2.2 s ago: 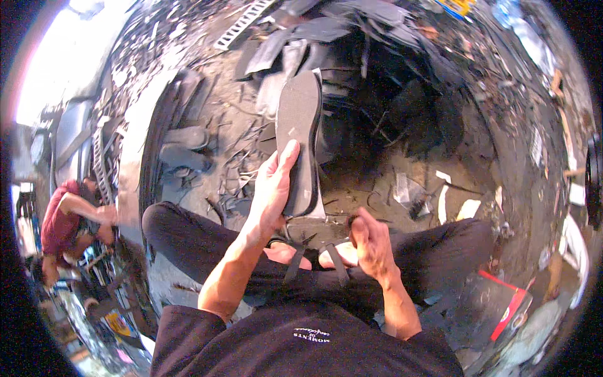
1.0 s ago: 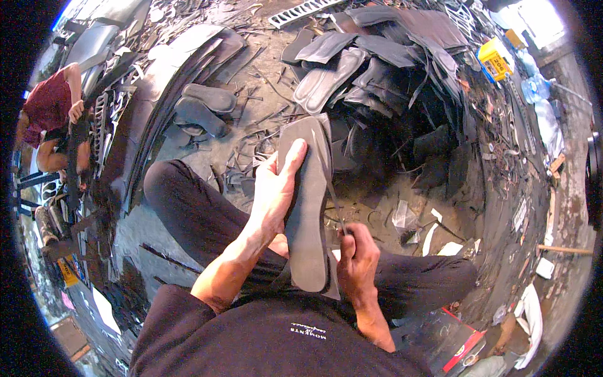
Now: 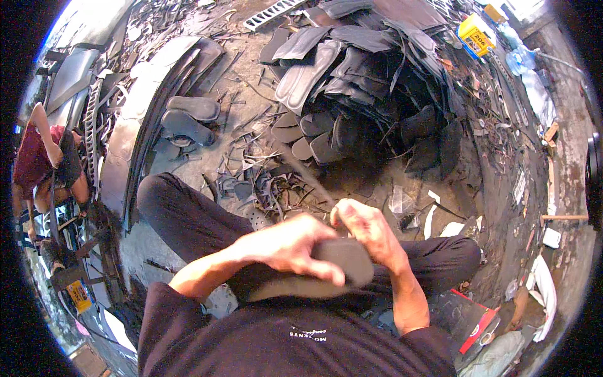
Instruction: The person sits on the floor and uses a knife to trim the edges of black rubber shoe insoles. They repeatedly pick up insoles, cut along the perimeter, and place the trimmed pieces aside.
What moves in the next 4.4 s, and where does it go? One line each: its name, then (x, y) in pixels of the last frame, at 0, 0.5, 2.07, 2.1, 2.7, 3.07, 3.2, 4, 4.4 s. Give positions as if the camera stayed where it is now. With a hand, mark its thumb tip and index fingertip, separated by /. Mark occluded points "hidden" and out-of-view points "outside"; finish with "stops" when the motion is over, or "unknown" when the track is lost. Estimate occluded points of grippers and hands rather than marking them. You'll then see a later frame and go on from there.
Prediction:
long knife with black handle: (313, 184) (311, 176) (298, 220) (306, 207) (294, 192) (361, 124) (311, 151) (253, 209) (240, 170)
black rubber insole: (316, 273) (250, 144) (281, 238) (280, 239) (294, 259) (221, 122) (198, 168) (205, 190) (216, 197)
left hand: (340, 272)/(328, 254) (271, 149)/(270, 142) (274, 185)/(286, 190) (274, 180)/(285, 189) (316, 226)/(323, 228) (196, 160)/(199, 167) (233, 180)/(229, 178) (235, 212)/(238, 207) (242, 227)/(248, 224)
right hand: (346, 210)/(342, 219) (331, 211)/(330, 216) (307, 243)/(310, 237) (311, 243)/(312, 241) (348, 230)/(358, 225) (379, 170)/(356, 202) (331, 194)/(319, 210) (273, 233)/(287, 234) (252, 217)/(257, 221)

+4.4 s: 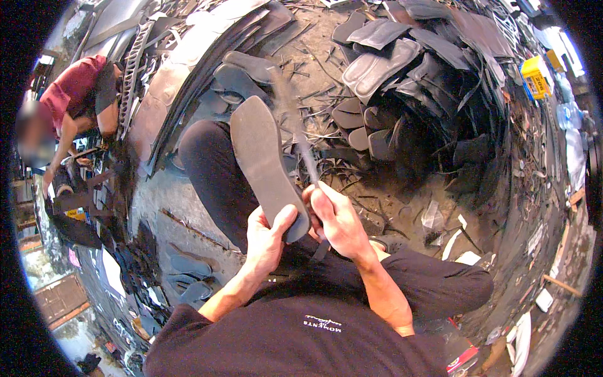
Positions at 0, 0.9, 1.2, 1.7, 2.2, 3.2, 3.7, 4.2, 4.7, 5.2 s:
long knife with black handle: (301, 146) (486, 213) (469, 206) (445, 184) (333, 221) (286, 85) (361, 137) (357, 190) (327, 179) (308, 164)
black rubber insole: hidden hidden (393, 178) (358, 143) (256, 140) (268, 169) (311, 208) (330, 240) (266, 123) (261, 146)
black rubber insole: hidden hidden (403, 202) (388, 119) (307, 107) (354, 140) (395, 156) stops
left hand: (289, 206)/(294, 204) (403, 131)/(392, 130) (383, 181)/(382, 179) (313, 146)/(320, 135) (270, 145)/(269, 141) (280, 195)/(279, 180) (326, 178)/(322, 169) (361, 248)/(348, 234) (281, 144)/(274, 143) (283, 173)/(280, 168)
right hand: (305, 198)/(305, 203) (469, 214)/(457, 207) (458, 215)/(439, 209) (406, 198)/(406, 192) (344, 247)/(351, 241) (306, 133)/(297, 124) (333, 197)/(334, 187) (387, 242)/(382, 243) (360, 208)/(349, 214) (319, 195)/(322, 199)

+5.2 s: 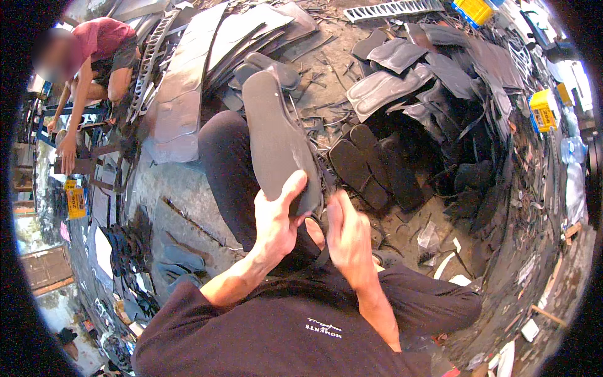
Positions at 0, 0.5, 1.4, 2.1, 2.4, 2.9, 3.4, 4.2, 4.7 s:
long knife with black handle: (322, 170) (313, 151) (363, 207) (360, 173) (449, 145) (338, 204) (313, 185) (458, 343) (402, 232)
black rubber insole: (280, 146) (285, 164) (320, 227) (348, 256) (306, 78) (281, 139) (277, 161) (368, 151) hidden
left hand: (298, 175)/(294, 170) (291, 201)/(294, 195) (338, 169)/(347, 183) (388, 242)/(388, 243) (266, 117)/(261, 115) (306, 157)/(309, 157) (300, 201)/(299, 192) (383, 173)/(410, 164) (413, 167)/(405, 178)
right hand: (330, 201)/(331, 205) (323, 177)/(326, 184) (371, 245)/(375, 239) (400, 190)/(398, 219) (450, 193)/(419, 212) (353, 243)/(354, 234) (322, 199)/(322, 204) (451, 326)/(445, 317) (411, 257)/(393, 254)

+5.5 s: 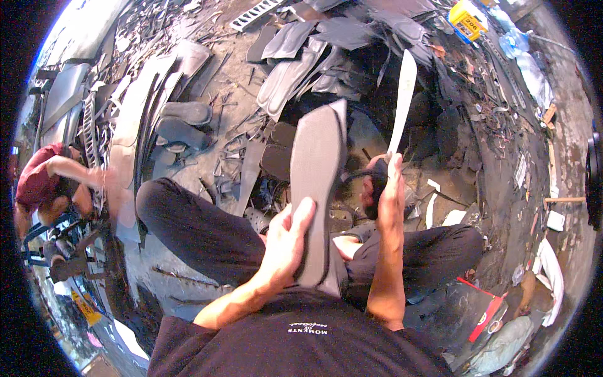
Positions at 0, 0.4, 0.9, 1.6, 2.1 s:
long knife with black handle: (399, 123) (368, 128) (353, 144) (344, 177) (317, 189)
black rubber insole: (316, 193) (320, 190) (300, 203) (296, 208) (302, 222)
left hand: (309, 201)/(319, 204) (321, 212)/(318, 199) (298, 153)/(288, 146) (276, 141)/(283, 144) (289, 157)/(292, 154)
right hand: (397, 154)/(373, 167) (326, 184)/(330, 173) (328, 199)/(337, 203) (351, 225)/(349, 227) (333, 225)/(339, 221)

